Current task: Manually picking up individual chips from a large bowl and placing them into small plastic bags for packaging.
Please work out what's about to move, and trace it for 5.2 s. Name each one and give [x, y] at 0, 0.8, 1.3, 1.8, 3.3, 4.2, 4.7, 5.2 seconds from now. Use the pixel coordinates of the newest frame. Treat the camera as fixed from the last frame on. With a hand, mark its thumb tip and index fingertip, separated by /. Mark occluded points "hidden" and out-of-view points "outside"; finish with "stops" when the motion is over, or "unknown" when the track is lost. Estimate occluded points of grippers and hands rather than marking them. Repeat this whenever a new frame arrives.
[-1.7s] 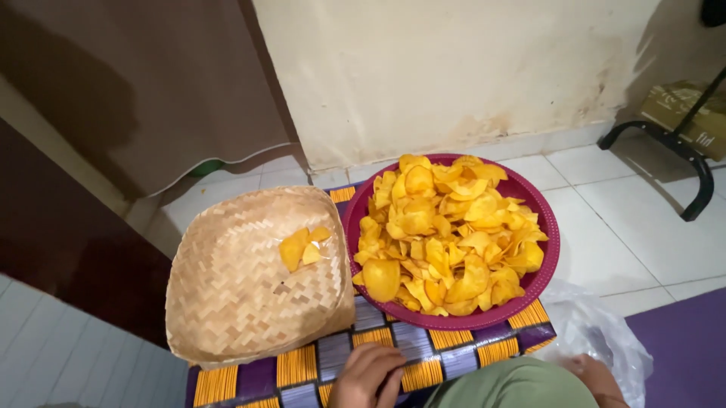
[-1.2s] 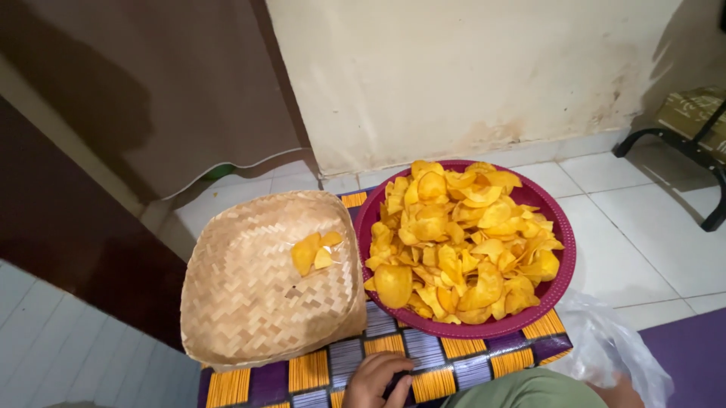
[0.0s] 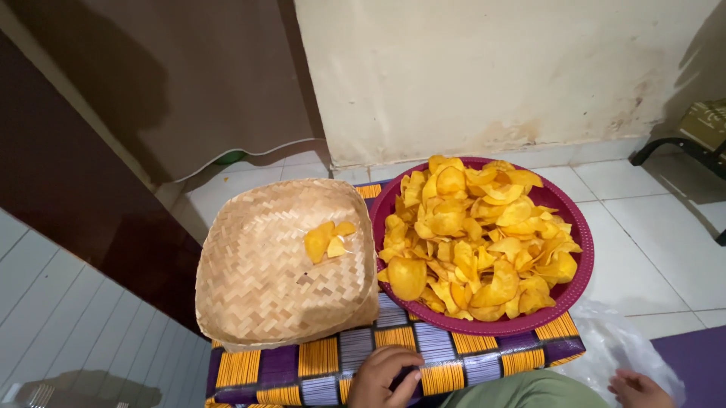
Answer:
small clear plastic bag: hidden [533, 296] [446, 339] [446, 351] [423, 364] [438, 389] [433, 392] [427, 362]
large round yellow chip: [406, 278] [406, 278] [406, 278] [406, 278] [428, 315] [443, 389] [430, 393] [432, 363]
left hand: [418, 377]/[421, 366] [419, 381]/[418, 354] [419, 355]/[417, 326] outside/[447, 343] [414, 366]/[405, 345] [424, 385]/[429, 362] [410, 361]/[421, 344] [401, 343]/[423, 330]
right hand: [616, 377]/[620, 376] [577, 328]/[600, 270] [475, 377]/[481, 301] [467, 359]/[465, 347] [475, 309]/[469, 299] [460, 368]/[453, 363] outside/[432, 375] [449, 363]/[456, 361]

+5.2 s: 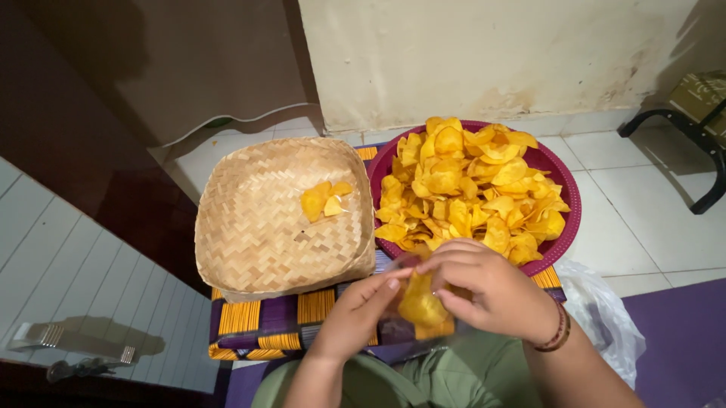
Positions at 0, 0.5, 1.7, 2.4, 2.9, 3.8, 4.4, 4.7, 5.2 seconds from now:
small clear plastic bag: [417, 300] [412, 256] [348, 231] [401, 259] [406, 279] [354, 251] [349, 250] [358, 250] [396, 257]
large round yellow chip: [422, 301] [417, 278] [360, 254] [403, 282] [414, 296] [375, 273] [370, 270] [379, 271] [403, 281]
small yellow chip: hidden hidden hidden [396, 235] [393, 259] [343, 263] [338, 261] [348, 261] [377, 270]
oval yellow chip: hidden hidden hidden hidden hidden hidden hidden [436, 196] [403, 216]
left hand: [393, 285]/[414, 275] [379, 225]/[399, 208] [327, 264]/[346, 233] [368, 277]/[391, 252] [375, 282]/[402, 264] [343, 284]/[349, 247] [337, 279]/[352, 258] [347, 280]/[360, 254] [377, 288]/[386, 253]
right hand: [439, 298]/[445, 296] [434, 244]/[433, 249] [447, 236]/[443, 235] [422, 226]/[417, 219] [410, 241]/[403, 237] [459, 196]/[446, 191] [437, 233]/[443, 232] [450, 201]/[451, 203] [419, 211]/[417, 206]

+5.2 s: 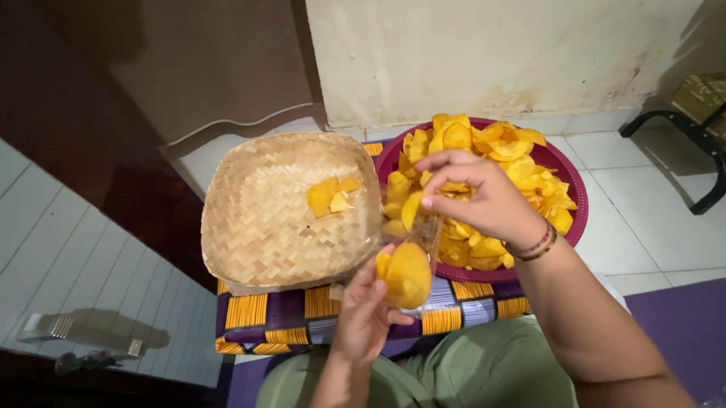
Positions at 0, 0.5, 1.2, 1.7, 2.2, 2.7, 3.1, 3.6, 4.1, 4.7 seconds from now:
small clear plastic bag: [403, 252] [398, 254] [357, 242] [361, 245] [411, 251] [422, 272] [405, 245] [433, 249] [439, 265] [434, 255]
large round yellow chip: [408, 275] [405, 280] [376, 269] [380, 271] [416, 282] [432, 290] [411, 271] [446, 269] [449, 286] [444, 277]
small yellow chip: [383, 264] [379, 264] [344, 260] [348, 262] [389, 268] [403, 273] [377, 266] hidden hidden hidden
oval yellow chip: [412, 210] [410, 255] [380, 245] [385, 249] [423, 261] [438, 269] [416, 250] hidden hidden hidden
small yellow chip: hidden hidden hidden hidden [437, 192] [401, 245] [376, 238] hidden hidden hidden
left hand: [384, 282]/[392, 247] [382, 282]/[390, 247] [353, 277]/[358, 239] [358, 279]/[362, 242] [393, 286]/[400, 252] [409, 289]/[418, 255] [386, 279]/[394, 243] [406, 281]/[411, 246] [403, 270]/[416, 246] [424, 300]/[422, 249]
right hand: [428, 205]/[426, 200] [421, 233]/[416, 234] [428, 236]/[427, 225] [429, 224]/[432, 224] [457, 192]/[452, 185] [416, 235]/[407, 226] [445, 221]/[426, 197] [456, 225]/[429, 231] [452, 247]/[429, 239] [462, 224]/[438, 214]

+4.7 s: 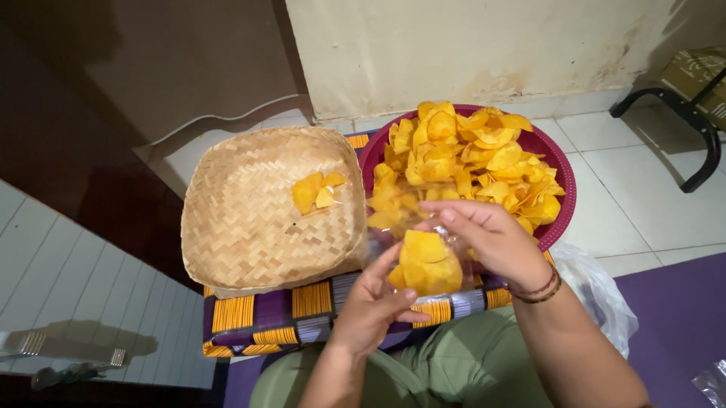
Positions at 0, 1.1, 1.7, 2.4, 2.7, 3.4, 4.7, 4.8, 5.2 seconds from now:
small clear plastic bag: [422, 247] [404, 250] [424, 278] [423, 269] [425, 280] [442, 311] [422, 245] [411, 242] [307, 190]
large round yellow chip: [432, 269] [413, 271] [440, 293] [439, 276] [440, 292] [457, 314] hidden hidden hidden
curled yellow chip: hidden [453, 199] [432, 239] hidden hidden hidden hidden hidden hidden
left hand: [413, 292]/[410, 240] [399, 296]/[394, 250] [418, 317]/[423, 279] [385, 271]/[407, 250] [387, 269]/[403, 254] [388, 280]/[394, 274] [414, 273]/[415, 245] [401, 262]/[399, 242] [297, 196]/[293, 192]
right hand: [449, 214]/[424, 205] [470, 192]/[468, 185] [412, 260]/[403, 256] [449, 243]/[428, 241] [458, 252]/[438, 251] [476, 264]/[465, 261] [419, 314]/[406, 308] [415, 323]/[401, 319] [472, 298]/[468, 288]

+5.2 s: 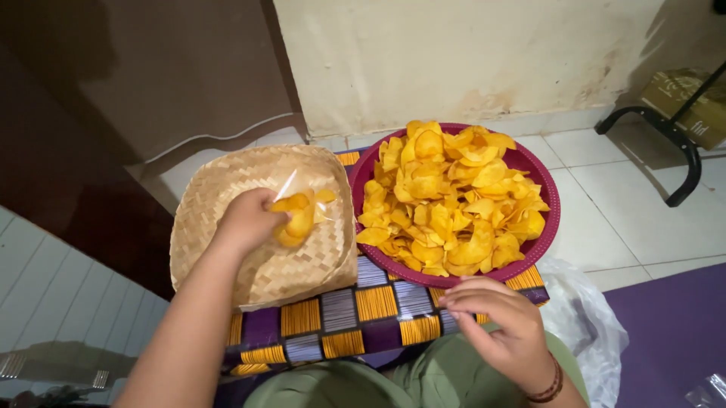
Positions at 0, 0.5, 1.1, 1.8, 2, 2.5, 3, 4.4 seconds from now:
small clear plastic bag: [293, 215] [307, 244] [301, 233] stops
small clear plastic bag: hidden hidden hidden hidden hidden hidden [613, 305] [424, 310]
left hand: [283, 221]/[278, 217] [299, 235]/[296, 218] [382, 323]/[381, 325] [364, 319]/[355, 327] [364, 321]/[356, 328] [363, 323]/[355, 328] [362, 323]/[356, 329] [378, 323]/[374, 320]
right hand: [453, 319]/[448, 309] [525, 295]/[528, 279] [536, 322]/[537, 324] [550, 333]/[542, 316] [544, 335]/[541, 321] [560, 323]/[561, 328] [621, 311]/[622, 308] [463, 295]/[463, 298]

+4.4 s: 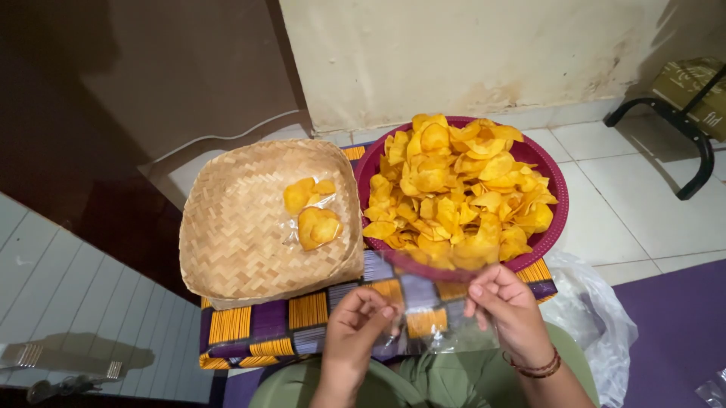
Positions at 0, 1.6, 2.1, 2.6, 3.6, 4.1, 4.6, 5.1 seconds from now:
small clear plastic bag: [437, 300] [433, 320] [436, 338] [442, 354] [435, 333] [433, 336] [438, 315] [434, 318]
left hand: [390, 312]/[386, 309] [370, 329]/[383, 326] unknown
right hand: [477, 287]/[477, 289] [471, 365]/[473, 346] [468, 363]/[451, 348] [463, 377]/[445, 370] [454, 305]/[461, 302] [452, 311]/[468, 311] [447, 322]/[459, 318] [446, 329]/[453, 319]

